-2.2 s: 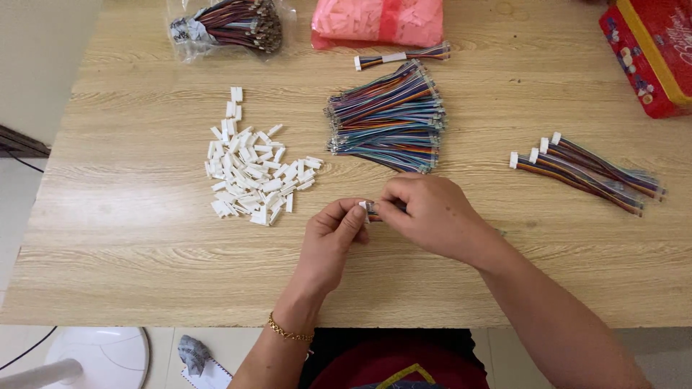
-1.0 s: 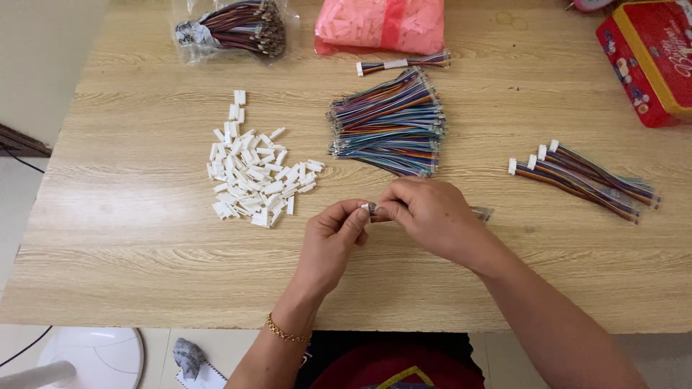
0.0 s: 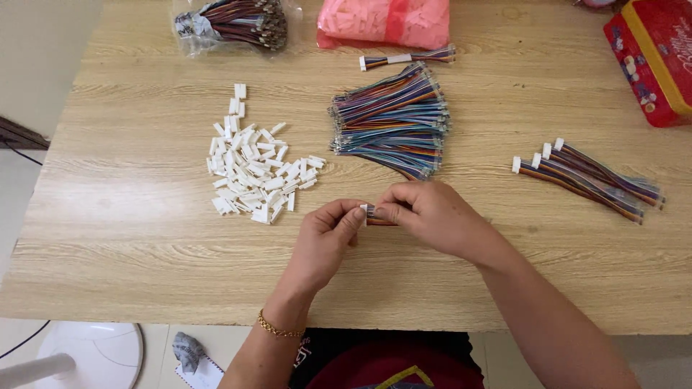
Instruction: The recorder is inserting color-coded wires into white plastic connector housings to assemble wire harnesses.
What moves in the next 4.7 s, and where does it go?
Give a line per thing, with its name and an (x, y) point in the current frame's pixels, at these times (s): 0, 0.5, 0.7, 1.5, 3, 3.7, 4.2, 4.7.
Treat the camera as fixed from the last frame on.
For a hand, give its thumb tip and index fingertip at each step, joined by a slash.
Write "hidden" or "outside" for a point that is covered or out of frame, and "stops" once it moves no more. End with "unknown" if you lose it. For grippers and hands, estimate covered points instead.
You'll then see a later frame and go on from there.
multicolored wire harness with white connector: (383, 217) (381, 213) (381, 214) (381, 217) (568, 174) stops
small bunch of colored wires: hidden hidden hidden hidden (401, 159) (409, 138) (380, 207) (375, 211)
left hand: (364, 212)/(371, 212) (364, 209)/(371, 208) (362, 209)/(371, 208) (364, 212)/(372, 209) (363, 212)/(366, 203) (367, 209)/(360, 186) (377, 217)/(380, 217) (339, 203)/(347, 198)
right hand: (377, 212)/(381, 210) (376, 213)/(383, 209) (376, 214)/(377, 209) (376, 211)/(377, 210) (429, 154)/(443, 144) (453, 134)/(460, 123) (402, 197)/(401, 173) (401, 209)/(401, 192)

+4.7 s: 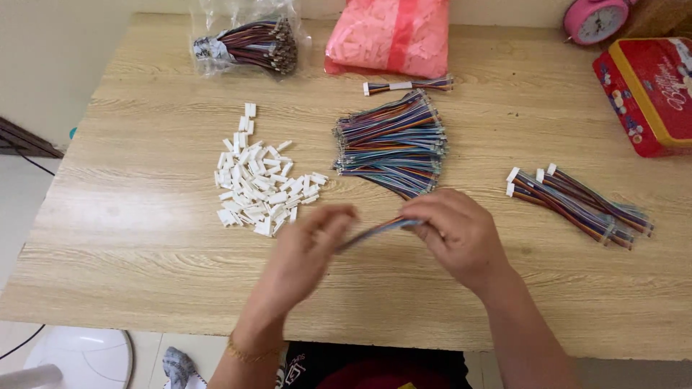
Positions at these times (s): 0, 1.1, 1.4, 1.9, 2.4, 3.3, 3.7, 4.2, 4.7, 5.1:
small bunch of colored wires: (378, 229) (337, 197) (348, 198) (365, 199) (370, 197) (367, 197) (359, 198) (352, 198) (359, 188) (360, 185)
left hand: (344, 220)/(352, 215) (355, 208)/(362, 211) (354, 206)/(364, 206) (321, 195)/(330, 200) (332, 188)/(338, 190) (350, 196)/(357, 199) (344, 192)/(350, 196) (345, 196)/(349, 191) (349, 189)/(359, 191) (348, 180)/(351, 186)
right hand: (404, 228)/(404, 212) (392, 221)/(388, 208) (397, 223)/(393, 210) (420, 215)/(419, 200) (389, 195)/(397, 169) (363, 207)/(368, 200) (360, 198)/(352, 187) (354, 203)/(350, 198) (361, 192)/(360, 198) (367, 188)/(364, 192)

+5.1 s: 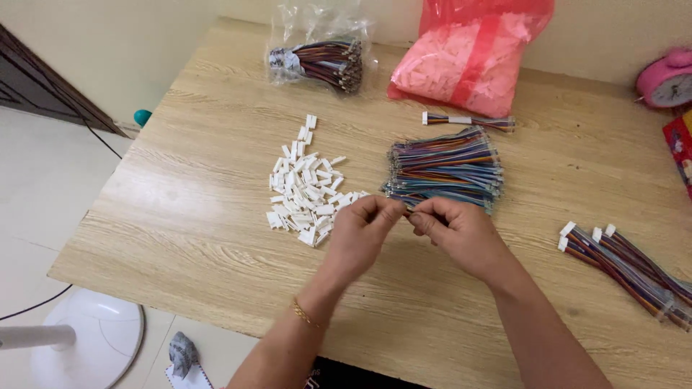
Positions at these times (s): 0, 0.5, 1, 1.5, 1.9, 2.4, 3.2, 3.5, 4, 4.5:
small bunch of colored wires: (409, 213) (423, 212) (424, 225) (444, 243) (452, 249) stops
white plastic connector housing: hidden hidden (392, 218) (403, 229) (406, 232) (408, 233) stops
left hand: (399, 207)/(399, 212) (337, 163)/(331, 163) (397, 224)/(399, 211) (396, 229)/(405, 213) (398, 232)/(409, 218) (401, 233)/(410, 220) (402, 238)/(409, 223) stops
right hand: (416, 217)/(411, 221) (425, 215)/(424, 222) (426, 229)/(422, 233) (425, 244)/(427, 248) (426, 252)/(430, 252) (429, 253)/(432, 250) stops

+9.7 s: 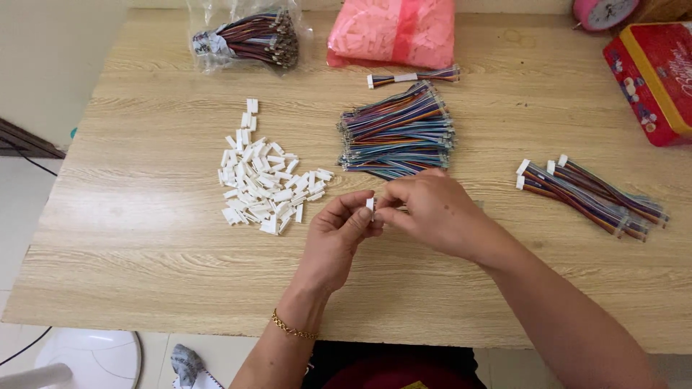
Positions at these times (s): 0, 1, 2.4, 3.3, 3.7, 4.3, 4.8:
white plastic connector housing: (371, 206) (362, 205) (366, 201) (363, 205) (336, 202) (327, 218) hidden
left hand: (367, 210)/(372, 197) (358, 209)/(363, 194) (363, 207)/(368, 194) (359, 211)/(363, 198) (334, 208)/(338, 194) (323, 216)/(325, 202) (381, 210)/(368, 170)
right hand: (379, 216)/(387, 210) (386, 218)/(386, 214) (378, 215)/(385, 213) (376, 218)/(385, 221) (413, 202)/(412, 199) (422, 187)/(420, 190) (399, 207)/(407, 204)

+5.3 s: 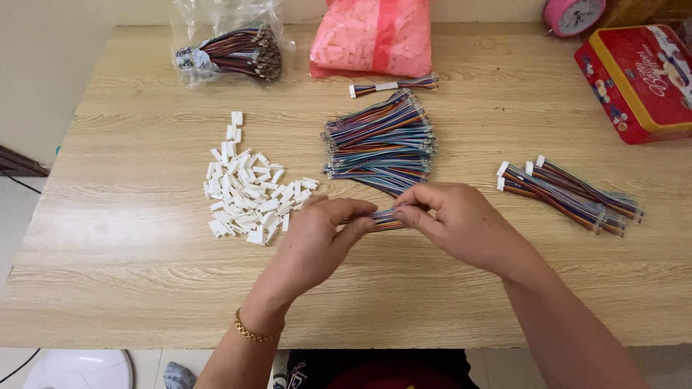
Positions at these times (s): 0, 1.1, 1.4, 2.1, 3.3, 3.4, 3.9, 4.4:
white plastic connector housing: hidden hidden hidden hidden (353, 234) (353, 233) (360, 221) (354, 217)
left hand: (371, 221)/(370, 210) (378, 232)/(378, 230) (363, 242)/(359, 246) (352, 221)/(350, 221) (360, 209)/(368, 213) (360, 207)/(365, 213) (356, 223)/(361, 222) (347, 215)/(355, 218)
right hand: (399, 212)/(398, 212) (391, 221)/(391, 214) (403, 222)/(401, 217) (395, 211)/(392, 190) (372, 215)/(377, 220) (372, 213)/(375, 218) (377, 208)/(380, 214) (376, 218)/(382, 220)

